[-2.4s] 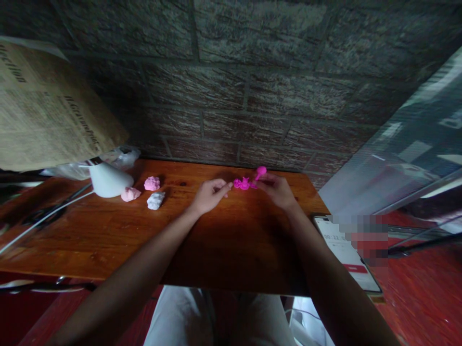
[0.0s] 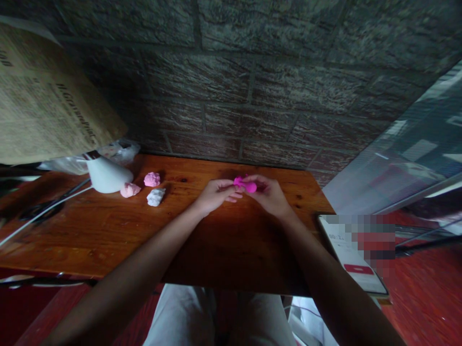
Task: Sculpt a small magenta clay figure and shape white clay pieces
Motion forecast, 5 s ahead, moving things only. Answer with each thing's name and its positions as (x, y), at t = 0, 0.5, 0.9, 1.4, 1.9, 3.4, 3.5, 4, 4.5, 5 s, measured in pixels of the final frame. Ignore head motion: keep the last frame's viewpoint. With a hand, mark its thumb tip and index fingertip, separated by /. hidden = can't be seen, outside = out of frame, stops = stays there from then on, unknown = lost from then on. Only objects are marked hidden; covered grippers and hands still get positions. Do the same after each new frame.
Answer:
tall magenta plunger cutter: (245, 185) (248, 186) (248, 187) (248, 187) (246, 180) (252, 180) (261, 174) (261, 180) stops
right hand: (240, 190)/(241, 182) (240, 188)/(238, 184) (241, 188)/(239, 185) (238, 189)/(238, 186) (241, 185)/(239, 181) (247, 186)/(245, 183) (253, 181)/(253, 179) (255, 185)/(257, 184) (256, 187)/(256, 186) (259, 184)/(257, 184)

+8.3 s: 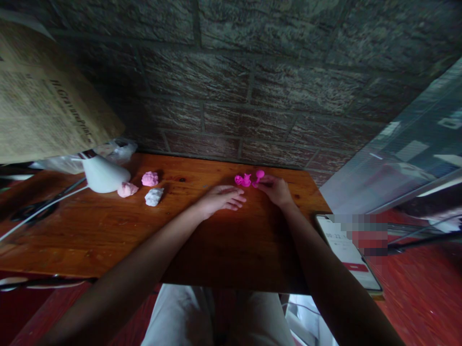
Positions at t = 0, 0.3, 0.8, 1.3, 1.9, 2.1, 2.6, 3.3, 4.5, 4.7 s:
white clay piece: (154, 197) (154, 197) (154, 197) (154, 197) (155, 196) (177, 196) (223, 199) stops
left hand: (247, 190)/(244, 194) (246, 191)/(244, 194) (246, 190)/(244, 194) (238, 184)/(236, 187) (165, 201)/(164, 190) (183, 204)/(185, 192) (224, 209)/(226, 192) (224, 206)/(223, 192) (222, 194)/(219, 198) (224, 198)/(214, 206)
right hand: (255, 185)/(255, 182) (254, 185)/(254, 181) (253, 185)/(253, 181) (255, 187)/(255, 178) (217, 220)/(225, 226) (213, 220)/(218, 220) (221, 197)/(223, 209) (222, 199)/(218, 200) (219, 204)/(219, 194) (216, 211)/(217, 197)

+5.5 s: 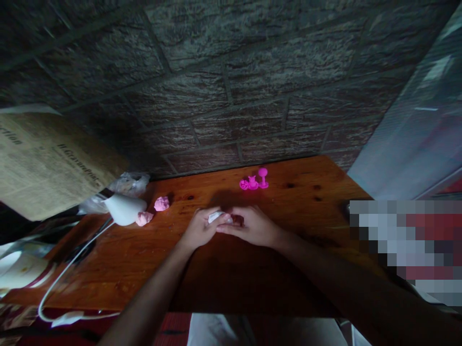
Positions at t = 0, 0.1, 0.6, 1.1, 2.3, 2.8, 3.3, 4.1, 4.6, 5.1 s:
white clay piece: (216, 217) (215, 220) (222, 219) (222, 219) (227, 206) (228, 219) (226, 219) (224, 219) (223, 217) (220, 217)
left hand: (231, 216)/(215, 228) (230, 217)/(215, 229) (225, 216)/(218, 229) (220, 209)/(223, 230) (226, 213)/(224, 226) (231, 217)/(229, 227) (227, 217)/(224, 229) (226, 209)/(227, 230) (220, 209)/(221, 232) (213, 203)/(215, 231)
right hand: (216, 232)/(225, 228) (216, 235)/(228, 231) (215, 233)/(234, 240) (215, 227)/(227, 241) (224, 208)/(232, 223) (226, 205)/(235, 231) (223, 209)/(232, 231) (214, 228)/(228, 239) stops

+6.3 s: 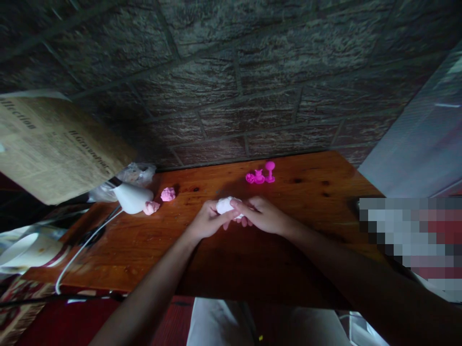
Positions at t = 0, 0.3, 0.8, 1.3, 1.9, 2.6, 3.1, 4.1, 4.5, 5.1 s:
white clay piece: (228, 207) (232, 209) (235, 212) (233, 202) (241, 217) (248, 206) (243, 210) (234, 209) (235, 217) (235, 221)
left hand: (243, 215)/(231, 227) (235, 212)/(233, 223) (228, 204)/(230, 213) (235, 203)/(237, 203) (246, 224)/(248, 216) (220, 188)/(223, 193) (240, 209)/(242, 206) (239, 212)/(233, 224) (243, 218)/(233, 232) (238, 208)/(228, 230)
right hand: (231, 202)/(239, 226) (229, 204)/(241, 227) (234, 198)/(227, 222) (230, 194)/(228, 213) (228, 215)/(220, 212) (233, 186)/(250, 214) (236, 183)/(231, 206) (230, 205)/(239, 215) (232, 202)/(239, 221) (232, 198)/(242, 222)

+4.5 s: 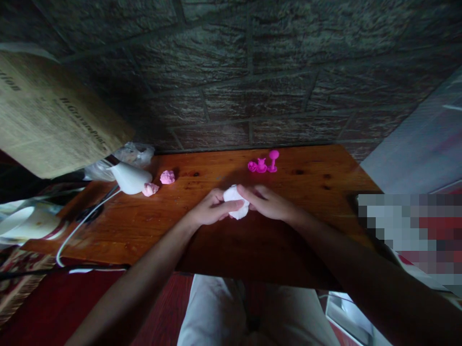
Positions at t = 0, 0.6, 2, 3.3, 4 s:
white clay piece: (236, 202) (236, 206) (241, 193) (243, 180) (238, 187)
left hand: (244, 203)/(233, 216) (240, 192)/(228, 214) (244, 200)/(239, 212) (234, 186)/(234, 205) (233, 185)/(227, 204)
right hand: (235, 186)/(240, 206) (235, 182)/(243, 207) (237, 179)/(240, 200) (236, 182)/(240, 194) (231, 194)/(240, 204)

